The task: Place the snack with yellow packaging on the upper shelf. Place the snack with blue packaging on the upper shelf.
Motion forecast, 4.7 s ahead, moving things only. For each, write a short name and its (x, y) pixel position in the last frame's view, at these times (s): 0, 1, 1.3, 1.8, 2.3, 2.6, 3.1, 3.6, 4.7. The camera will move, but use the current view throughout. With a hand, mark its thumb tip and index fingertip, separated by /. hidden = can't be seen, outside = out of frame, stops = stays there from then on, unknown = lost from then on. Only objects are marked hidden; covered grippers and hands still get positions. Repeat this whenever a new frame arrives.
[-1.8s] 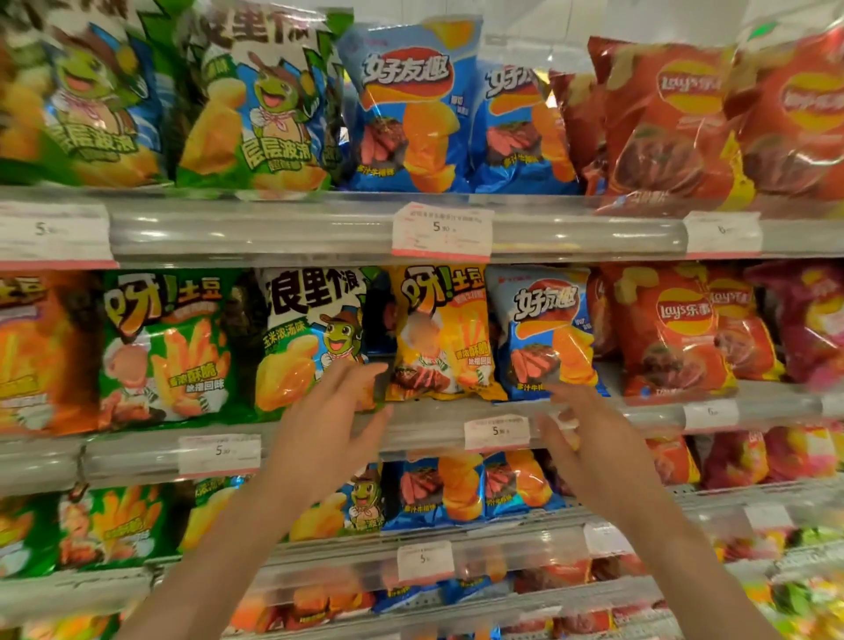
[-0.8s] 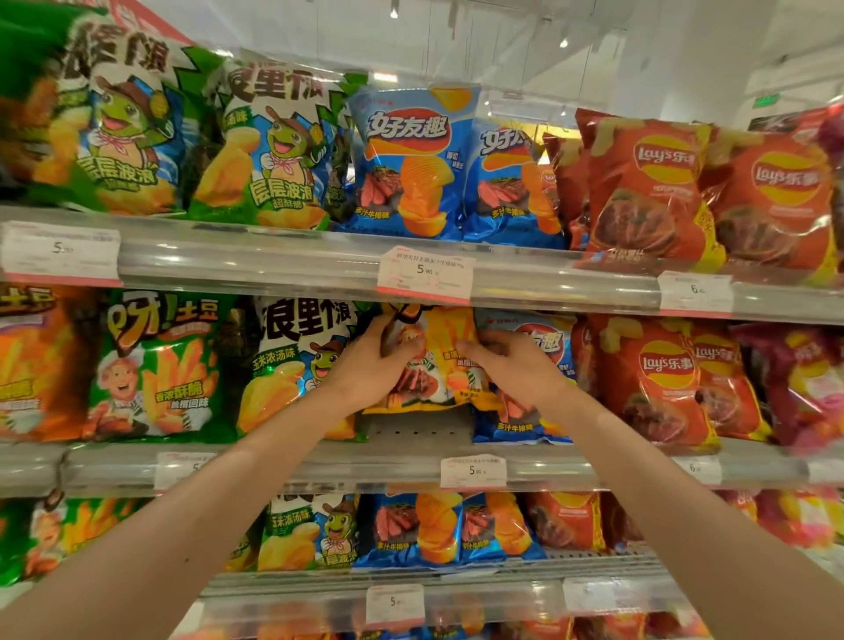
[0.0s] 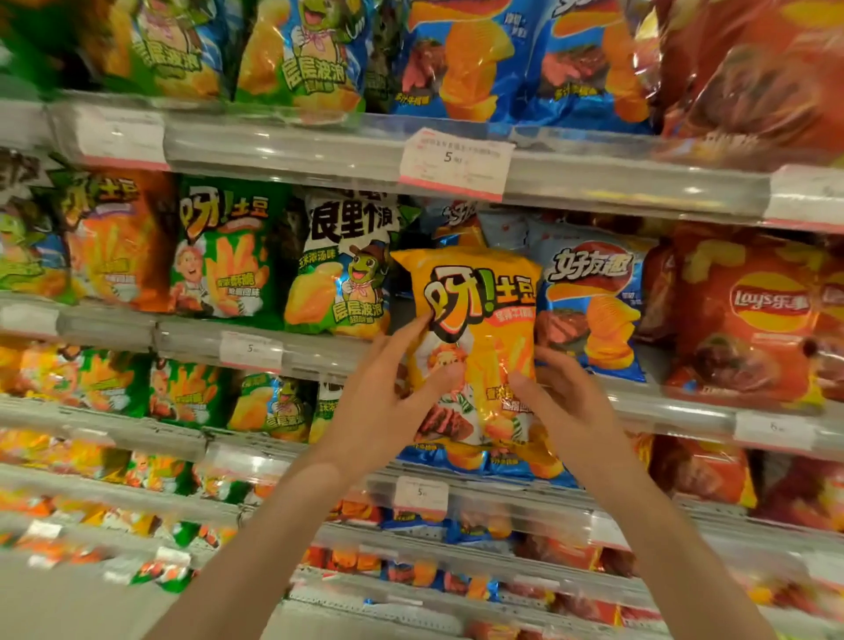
yellow potato stick bag: (472, 348) outside outside outside outside outside outside outside outside
blue chip bag: hidden outside outside outside outside outside (4, 228) outside outside
left hand: (460, 366)/(432, 307) outside outside outside outside outside outside outside outside
right hand: (514, 381)/(515, 353) outside outside outside outside outside outside outside outside

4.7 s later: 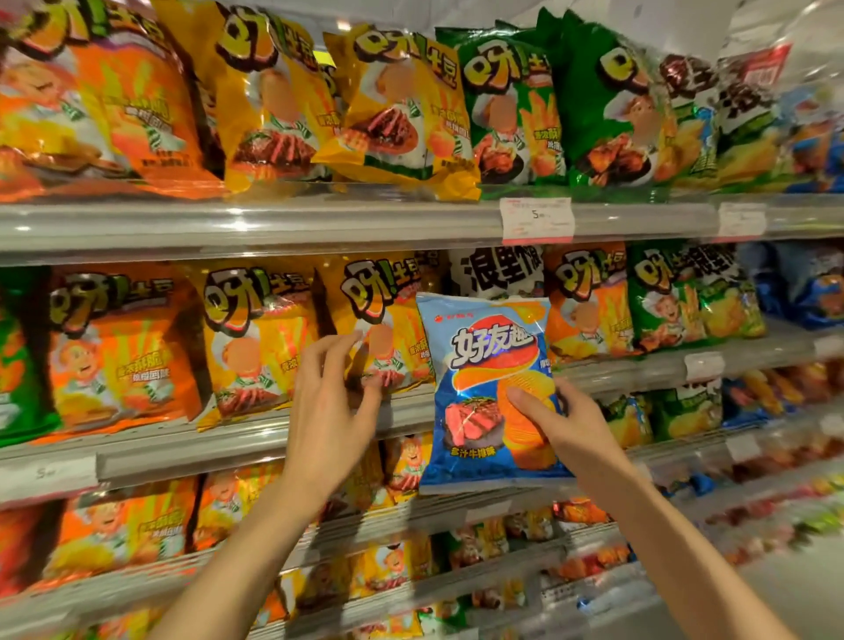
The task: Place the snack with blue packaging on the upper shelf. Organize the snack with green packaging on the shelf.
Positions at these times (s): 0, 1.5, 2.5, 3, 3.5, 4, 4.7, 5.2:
blue chip bag: (488, 389) outside (771, 283) (749, 286) (751, 288) (770, 288) stops
left hand: (378, 377)/(357, 333) outside/(836, 309) (816, 279)/(787, 253) (778, 290)/(776, 254) (788, 296)/(767, 265) (802, 304)/(782, 279) (782, 430)/(757, 409) (697, 423)/(665, 402)
right hand: (512, 389)/(515, 385) outside (832, 268)/(818, 267) (807, 287)/(807, 253) (810, 293)/(803, 265) (839, 299)/(823, 279) outside/(832, 418) (829, 425)/(801, 419)

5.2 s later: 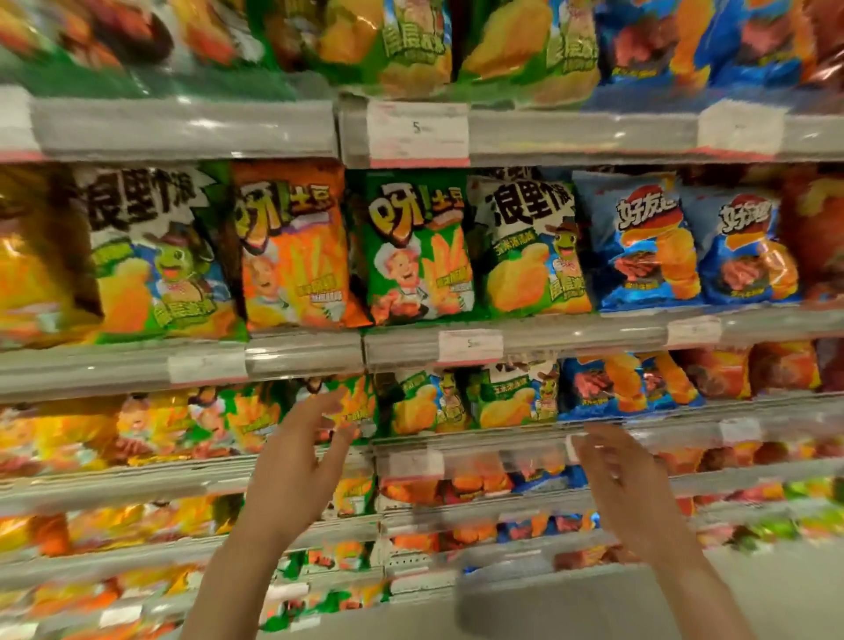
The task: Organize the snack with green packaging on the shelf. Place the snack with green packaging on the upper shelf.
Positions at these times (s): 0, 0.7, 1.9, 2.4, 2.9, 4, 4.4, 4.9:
green potato stick bag: (418, 247) (423, 252) (455, 328) (288, 363) (8, 331) outside (2, 278) (125, 261)
green and white frog chip bag: (156, 253) (156, 253) (156, 253) (156, 253) (156, 253) (146, 256) (225, 297) (274, 294)
left hand: (352, 424)/(348, 390) (404, 260)/(379, 224) (436, 342)/(402, 292) (217, 387)/(220, 315) outside outside outside (104, 258)/(85, 230)
right hand: (577, 441)/(577, 426) (438, 251)/(452, 247) (491, 344)/(491, 327) (315, 397)/(332, 374) (19, 366)/(91, 325) (93, 212)/(168, 204) (201, 250)/(237, 237) (280, 271)/(290, 248)

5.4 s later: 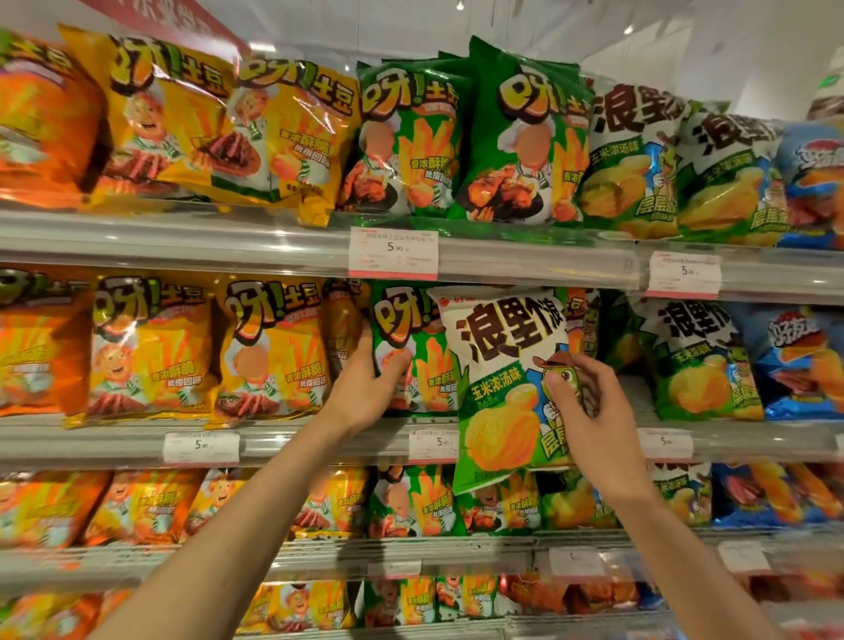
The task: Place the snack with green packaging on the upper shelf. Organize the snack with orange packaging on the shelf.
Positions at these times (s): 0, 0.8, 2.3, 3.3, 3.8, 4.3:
green potato stick bag: (414, 350) (393, 343) stops
green and white frog chip bag: (514, 385) (475, 427) (623, 356) stops
left hand: (410, 348)/(382, 321) (459, 434)/(421, 377) (615, 350)/(587, 319) (631, 375)/(596, 328) (645, 418)/(618, 374) (558, 553)/(534, 510)
right hand: (551, 376)/(565, 352) (500, 428)/(507, 398) (656, 349)/(650, 338) (644, 387)/(651, 339) (726, 421)/(712, 387) (713, 573)/(699, 541)

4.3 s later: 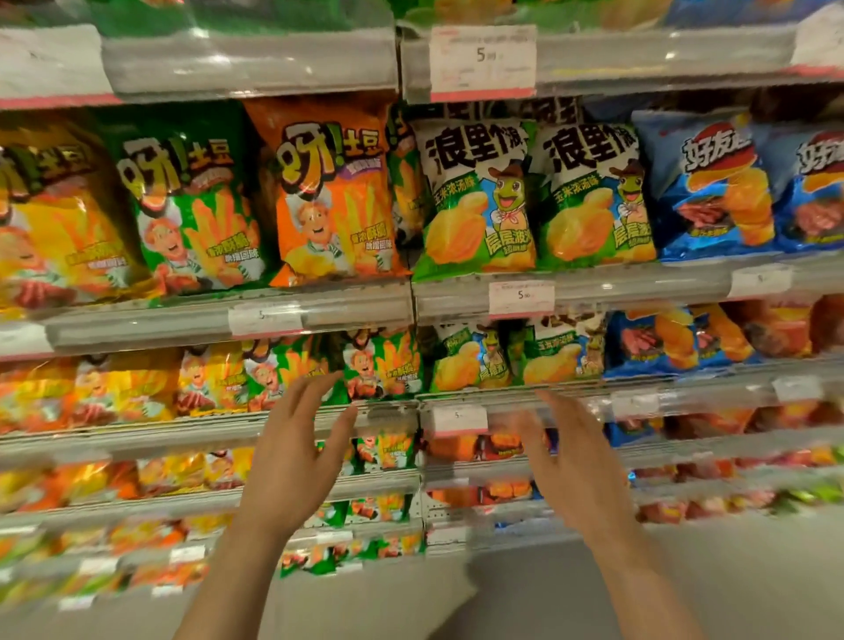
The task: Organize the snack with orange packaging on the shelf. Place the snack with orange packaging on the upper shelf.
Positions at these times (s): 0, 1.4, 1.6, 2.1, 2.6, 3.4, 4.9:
orange potato stick bag: (334, 189) (324, 195) (322, 195) (307, 208) (235, 335) outside outside
left hand: (353, 409)/(344, 372) (309, 223)/(272, 166) (315, 223)/(271, 165) (305, 244)/(255, 172) (233, 378)/(197, 295) outside outside
right hand: (521, 416)/(538, 390) (354, 216)/(385, 211) (354, 210)/(374, 210) (353, 220)/(384, 225) (301, 363)/(311, 357) outside outside

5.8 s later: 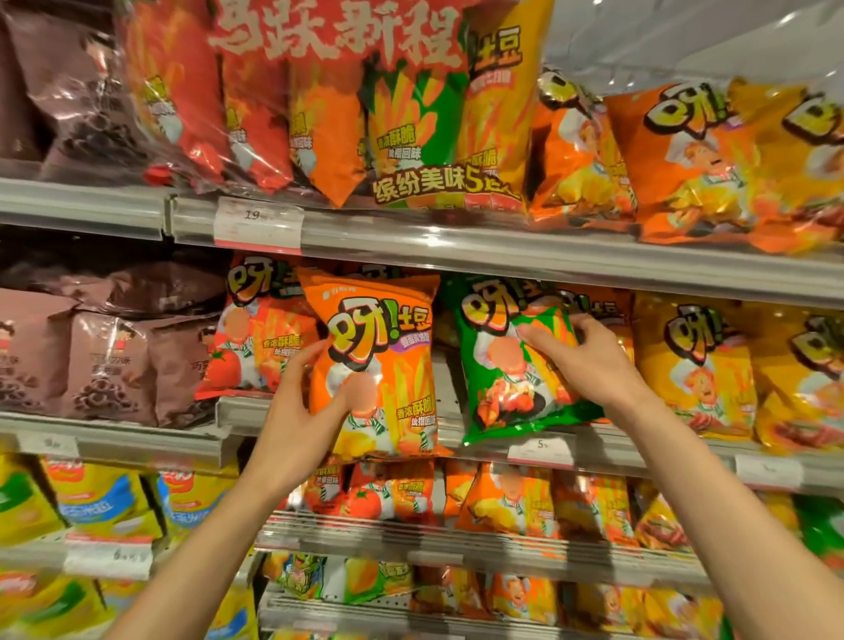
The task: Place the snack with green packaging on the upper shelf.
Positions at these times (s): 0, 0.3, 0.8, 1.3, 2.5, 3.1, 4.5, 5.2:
orange potato stick bag: (376, 366) (451, 355) (477, 345) (482, 346) (471, 331) (471, 331) hidden hidden
green potato stick bag: (521, 359) (605, 388) (659, 386) (638, 375) outside outside outside outside
left hand: (365, 380)/(334, 337) (449, 358)/(415, 320) (474, 343)/(441, 305) (489, 353)/(473, 314) (682, 624)/(613, 540) outside outside outside
right hand: (519, 326)/(550, 320) (602, 382)/(631, 372) (638, 387)/(664, 377) (615, 378)/(631, 370) (705, 596)/(720, 631) outside outside outside

